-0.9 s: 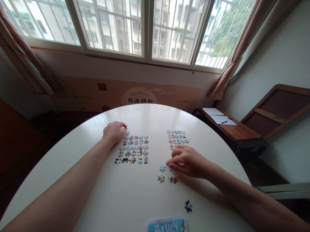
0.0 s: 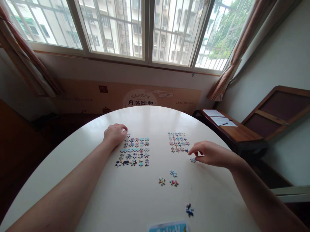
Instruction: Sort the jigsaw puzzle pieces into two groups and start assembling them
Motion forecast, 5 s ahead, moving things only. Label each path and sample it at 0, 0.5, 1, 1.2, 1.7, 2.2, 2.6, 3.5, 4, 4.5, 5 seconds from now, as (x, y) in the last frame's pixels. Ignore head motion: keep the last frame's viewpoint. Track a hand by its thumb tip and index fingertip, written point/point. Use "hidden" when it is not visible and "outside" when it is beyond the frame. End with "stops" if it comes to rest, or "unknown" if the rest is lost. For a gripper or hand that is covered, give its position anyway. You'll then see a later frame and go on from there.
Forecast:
light blue and white puzzle piece: (193, 160) (193, 159) (192, 150) stops
yellow multicolored puzzle piece: (162, 182) (162, 182) (162, 182) (162, 182) (162, 182) (161, 182) (175, 160) (175, 157) stops
light blue patterned puzzle piece: (173, 173) (173, 173) (173, 173) (173, 173) (173, 173) (173, 173) (173, 173) (176, 174) (182, 167) (182, 157) (181, 159)
right hand: (197, 159)/(189, 159) (197, 160)/(192, 161) (194, 150)/(193, 150) (193, 150)/(192, 150) (193, 149)/(191, 149) (166, 186)/(160, 184) (177, 160)/(173, 163) (181, 174)/(175, 180) (185, 167)/(182, 171) (183, 157)/(182, 160) (182, 160)/(180, 162)

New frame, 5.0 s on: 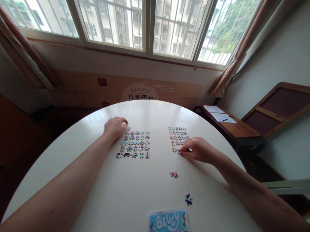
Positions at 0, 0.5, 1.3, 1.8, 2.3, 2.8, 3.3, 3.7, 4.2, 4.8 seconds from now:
red multicolored puzzle piece: (174, 175) (174, 175) (182, 179) (187, 154) (186, 152) stops
dark blue and white puzzle piece: (188, 199) (188, 199) (188, 199) (188, 199) (188, 199) (188, 199) (189, 199) (194, 179) (195, 152) (191, 151)
right hand: (182, 153)/(180, 156) (183, 151)/(181, 153) (186, 182)/(183, 184) (190, 156)/(186, 157) (189, 153)/(185, 154) (187, 151)/(184, 153) (193, 199)/(188, 199) (198, 177)/(196, 183) (199, 152)/(195, 154) (195, 152)/(192, 153)

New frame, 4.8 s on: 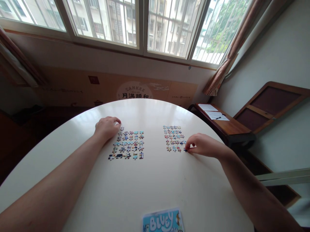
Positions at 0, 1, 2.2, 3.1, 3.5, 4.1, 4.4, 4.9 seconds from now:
turquoise puzzle piece: (141, 133) (141, 133) (141, 133) (141, 133) (141, 133) (141, 133) (145, 137) (153, 144)
left hand: (118, 125)/(120, 124) (118, 125)/(120, 125) (107, 129)/(110, 127) (107, 129)/(111, 127) (107, 130)/(110, 127) (129, 129)/(131, 126) (144, 137)/(142, 135) (148, 138)/(143, 134)
right hand: (190, 150)/(187, 152) (192, 127)/(189, 125) (189, 126)/(185, 125) (188, 127)/(182, 124) stops

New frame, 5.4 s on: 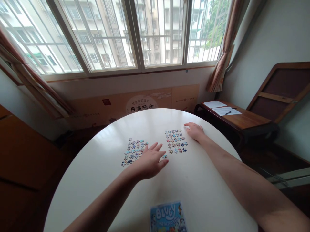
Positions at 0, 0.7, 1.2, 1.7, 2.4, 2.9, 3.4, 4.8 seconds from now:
turquoise puzzle piece: (165, 157) (166, 158) (168, 162) stops
left hand: (167, 159)/(165, 155) (151, 156)/(146, 164) (161, 183)/(151, 188) (164, 215)/(154, 204) (143, 156)/(135, 164) (120, 145)/(123, 145) (117, 147)/(121, 149) (123, 141)/(121, 156)
right hand: (189, 128)/(185, 125) (169, 159)/(165, 160) (171, 163)/(167, 164) (171, 164)/(168, 166) (169, 158)/(167, 159) (174, 140)/(178, 143) (185, 128)/(190, 131) (181, 129)/(179, 129)

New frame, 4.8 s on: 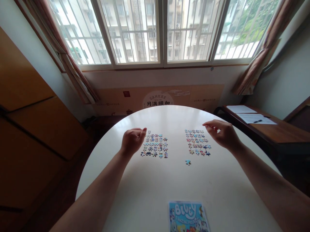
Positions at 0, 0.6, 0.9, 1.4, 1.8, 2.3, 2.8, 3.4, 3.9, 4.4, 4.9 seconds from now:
blue and yellow edge puzzle piece: (161, 155) (161, 155) (160, 155) (160, 155) (159, 166) (177, 171) (184, 175) (186, 174) (189, 166) stops
left hand: (145, 130)/(142, 143) (157, 146)/(151, 154) (160, 157)/(162, 157) (158, 159)/(162, 158) (155, 169)/(160, 169) (178, 175)/(183, 179) (179, 170)/(184, 172) (180, 175)/(185, 176) (184, 167)/(186, 168) (186, 165)/(187, 167) (185, 167)/(185, 169)
right hand: (207, 127)/(203, 128) (204, 129)/(200, 129) (202, 131)/(198, 131) (203, 131)/(198, 131) (202, 131)/(198, 131) (203, 155)/(197, 157) (205, 162)/(198, 165) (201, 161)/(198, 165) (194, 163)/(195, 168) (193, 163)/(191, 167) (193, 163)/(189, 164)

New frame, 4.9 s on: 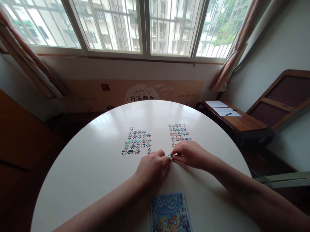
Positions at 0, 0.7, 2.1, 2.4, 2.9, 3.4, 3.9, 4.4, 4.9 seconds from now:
left hand: (168, 163)/(168, 164) (166, 164)/(170, 164) (166, 166)/(170, 158) (165, 166)/(169, 158) (163, 163)/(169, 156) (168, 159)/(171, 154) (167, 159)/(171, 151) (118, 131)/(125, 128) (115, 138)/(124, 135)
right hand: (175, 158)/(171, 159) (177, 159)/(178, 161) (177, 143)/(180, 146) (177, 143)/(179, 146) (178, 141)/(179, 143) (177, 137)/(180, 141) (177, 139)/(179, 143) (181, 135)/(184, 140) (180, 135)/(184, 140)

